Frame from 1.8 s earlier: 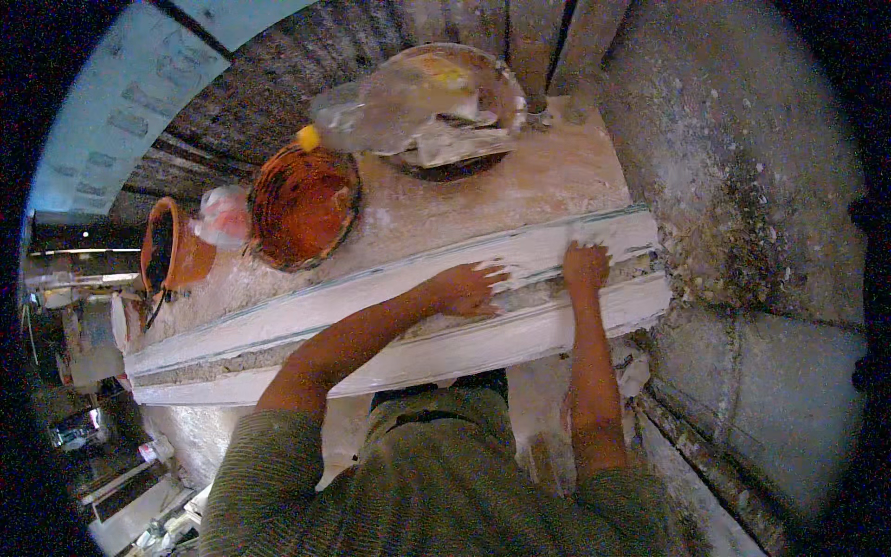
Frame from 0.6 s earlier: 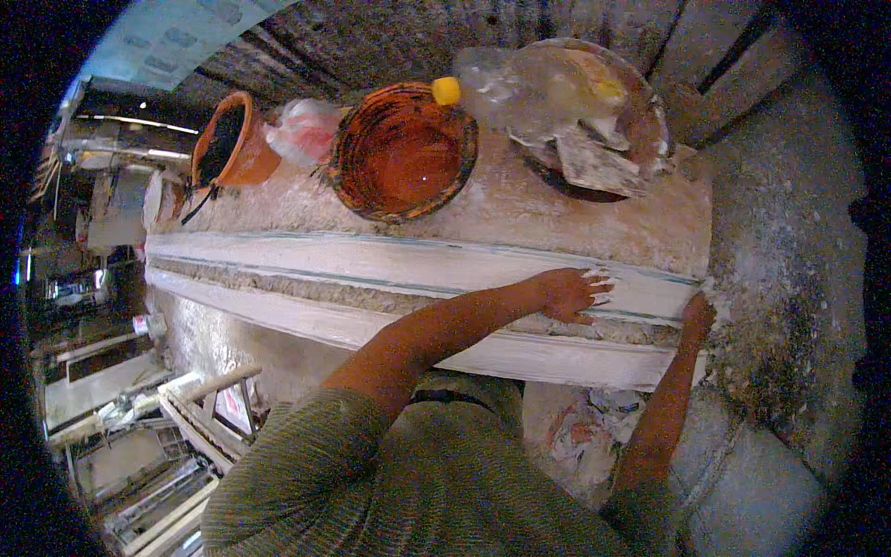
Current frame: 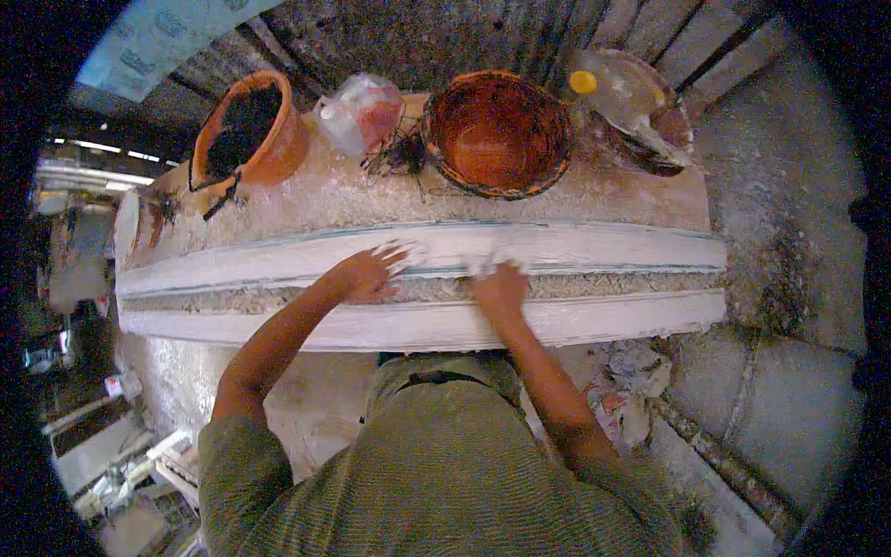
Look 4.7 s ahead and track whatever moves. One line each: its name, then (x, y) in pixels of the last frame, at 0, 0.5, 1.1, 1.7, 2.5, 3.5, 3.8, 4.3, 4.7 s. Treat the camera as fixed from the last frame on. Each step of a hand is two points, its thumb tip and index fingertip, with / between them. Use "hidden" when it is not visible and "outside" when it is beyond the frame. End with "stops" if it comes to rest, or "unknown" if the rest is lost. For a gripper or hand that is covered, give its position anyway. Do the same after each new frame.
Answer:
left hand: (398, 293)/(403, 264) (340, 290)/(324, 281) (473, 271)/(470, 252) (672, 265)/(669, 251) (724, 235)/(721, 225) (624, 261)/(612, 235) (531, 290)/(503, 261) (315, 270)/(297, 252) (211, 279)/(204, 270)
right hand: (469, 272)/(499, 266) (529, 263)/(541, 264) (536, 259)/(544, 261) (711, 248)/(706, 254) (711, 253)/(714, 254) (649, 291)/(650, 261) (558, 292)/(560, 271) (387, 243)/(386, 217) (268, 241)/(260, 223)

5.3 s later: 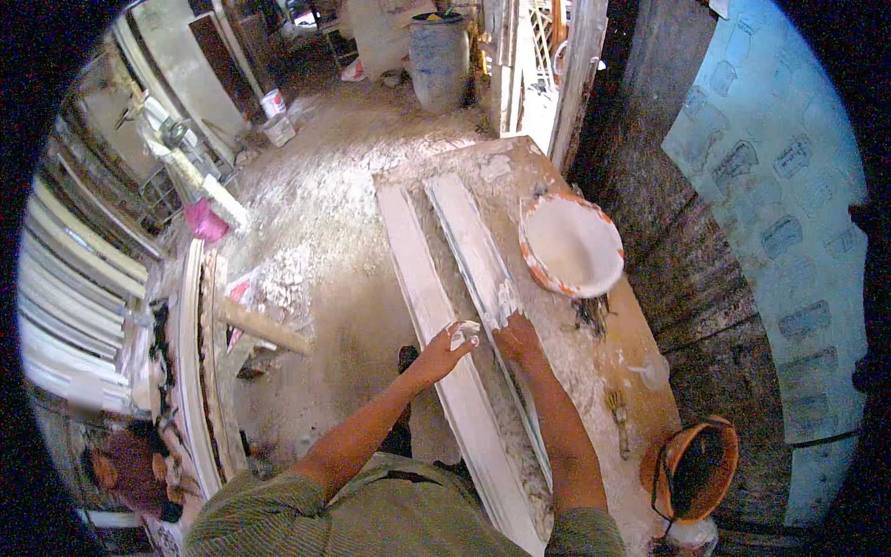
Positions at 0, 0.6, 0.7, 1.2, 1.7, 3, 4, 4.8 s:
left hand: (475, 341)/(473, 328) (407, 242)/(404, 238) (398, 237)/(395, 237) (411, 233)/(409, 227) (441, 186)/(443, 185) (455, 243)/(461, 236) (477, 286)/(497, 285) (466, 238)/(482, 229)
right hand: (494, 328)/(505, 330) (448, 216)/(460, 218) (441, 204)/(452, 204) (492, 338)/(501, 322) (471, 290)/(493, 278) (503, 291)/(503, 311) (563, 383)/(568, 388) (515, 376)/(528, 387)

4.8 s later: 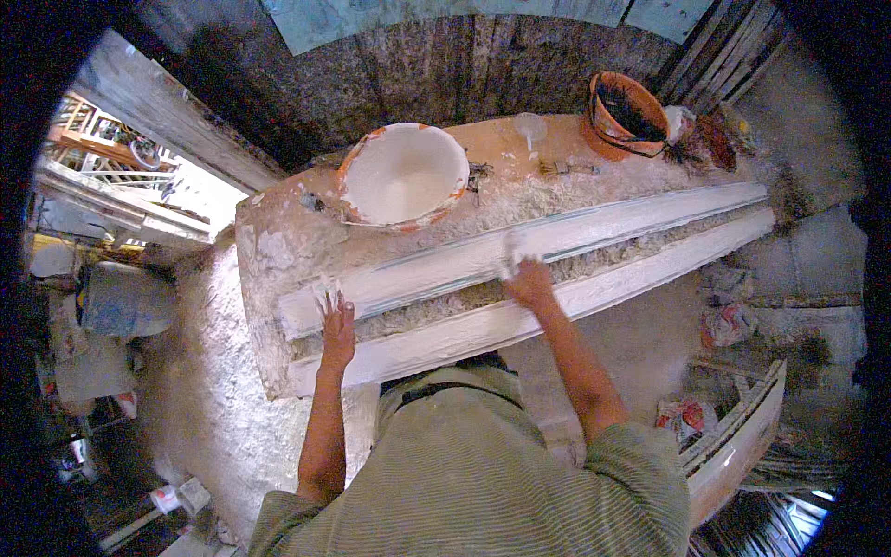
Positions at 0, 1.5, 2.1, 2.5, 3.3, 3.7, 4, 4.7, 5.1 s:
orange bucket coated with white plaster: (404, 175) (404, 175) (404, 175) (404, 175) (404, 175) (404, 175) (404, 175) (411, 182) (445, 179)
left hand: (352, 314)/(342, 294) (411, 300)/(403, 280) (540, 279)/(523, 264) (544, 283)/(517, 274) (477, 336)/(450, 329) (422, 355)/(401, 347) (405, 290)/(384, 285) (362, 186)/(352, 189) (426, 172)/(421, 170)
right hand: (506, 277)/(516, 264) (479, 252)/(488, 255) (673, 201)/(675, 206) (609, 249)/(609, 232) (442, 303)/(420, 284) (389, 219)/(371, 200) (408, 196)/(409, 191) (428, 215)/(426, 209) (462, 190)/(457, 182)

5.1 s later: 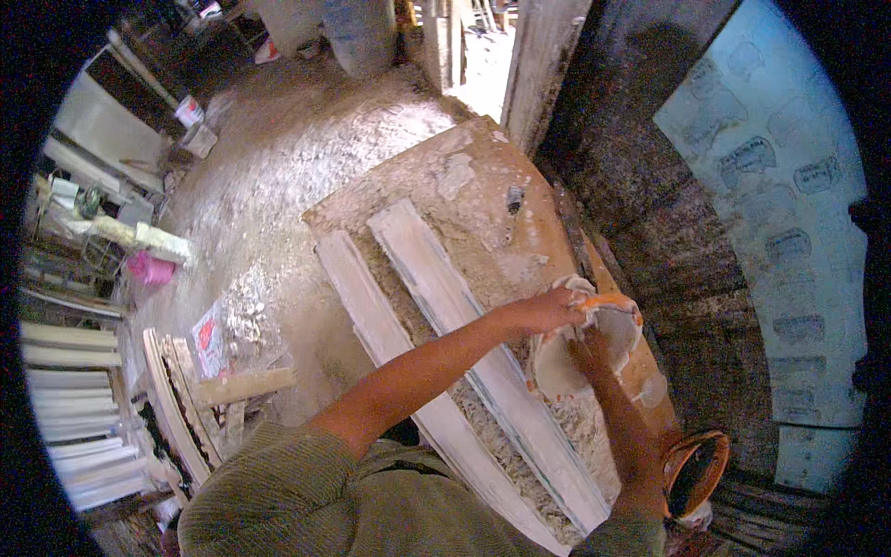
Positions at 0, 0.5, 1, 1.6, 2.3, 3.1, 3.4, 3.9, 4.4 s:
orange bucket coated with white plaster: (582, 338) (567, 356) (509, 409) (271, 312) (251, 288) (284, 271) (275, 274) (279, 281) (249, 267)
left hand: (584, 318)/(584, 308) (568, 370)/(573, 341) (465, 395)/(453, 363) (237, 341)/(219, 328) (215, 318)/(202, 310) (265, 308)/(249, 288) (261, 309)/(239, 284) (254, 303)/(239, 287) (214, 289)/(214, 286)
right hand: (574, 346)/(581, 337) (593, 357)/(583, 341) (623, 447)/(613, 437) (492, 297)/(505, 294) (444, 242)/(452, 238) (263, 279)/(267, 263) (314, 290)/(319, 275) (283, 275)/(263, 272) (332, 226)/(316, 221)

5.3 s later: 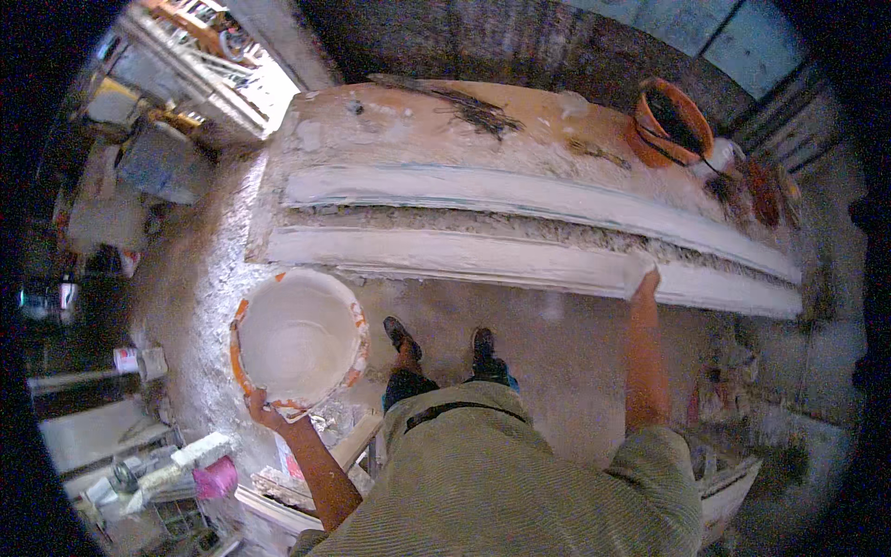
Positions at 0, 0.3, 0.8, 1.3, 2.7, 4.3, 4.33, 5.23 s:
orange bucket coated with white plaster: (298, 340) (297, 361) (276, 358) (245, 315) (284, 190) (561, 377) (573, 373) (715, 398)
left hand: (259, 394)/(256, 382) (274, 410)/(265, 401) (270, 399)/(266, 400) (240, 354)/(232, 356) (295, 260)/(256, 241) (566, 438)/(548, 440) (580, 435)/(563, 437) (725, 445)/(715, 448)
right hand: (628, 262)/(631, 257) (572, 235)/(574, 225) (338, 242)/(340, 226) (260, 255)/(262, 244) (266, 223)/(259, 216) (684, 217)/(678, 216) (690, 218)/(685, 219) (759, 242)/(759, 237)

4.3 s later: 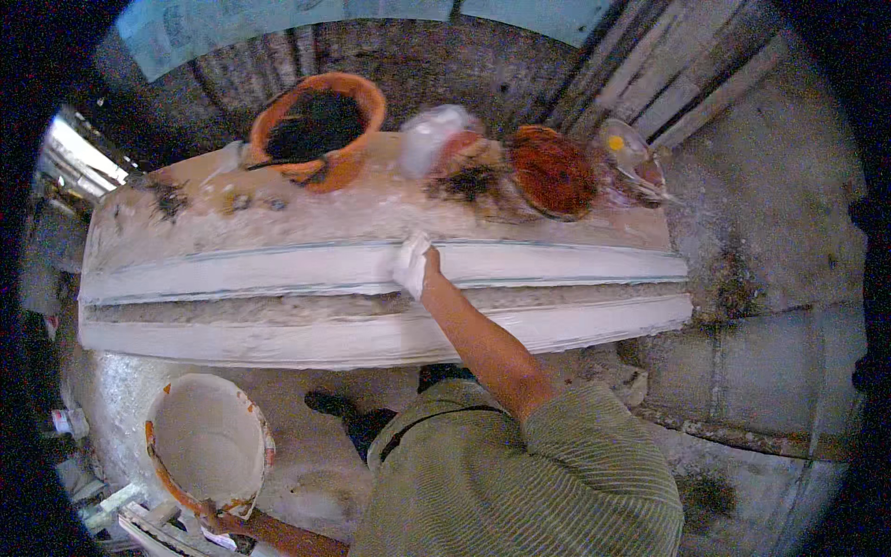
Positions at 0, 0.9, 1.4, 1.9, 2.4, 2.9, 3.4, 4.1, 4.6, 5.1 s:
orange bucket coated with white plaster: (209, 443) (446, 489) (431, 463) (358, 441) (319, 405) (402, 390) (540, 364) (538, 357) (519, 339) (475, 254)
left hand: (208, 499)/(196, 497) (462, 553)/(444, 553) (456, 544)/(439, 538) (352, 521)/(346, 506) (316, 481)/(300, 472) (406, 474)/(384, 468) (565, 449)/(549, 454) (527, 411)/(495, 415) (520, 360)/(455, 365) (491, 302)/(432, 321)
right hand: (425, 235)/(412, 238) (580, 239)/(581, 232) (512, 277)/(513, 265) (473, 249)/(479, 253) (515, 244)/(517, 250) (632, 249)/(630, 253) (648, 273)/(649, 272) (568, 252)/(567, 245) (527, 235)/(514, 213) (484, 239)/(468, 223)

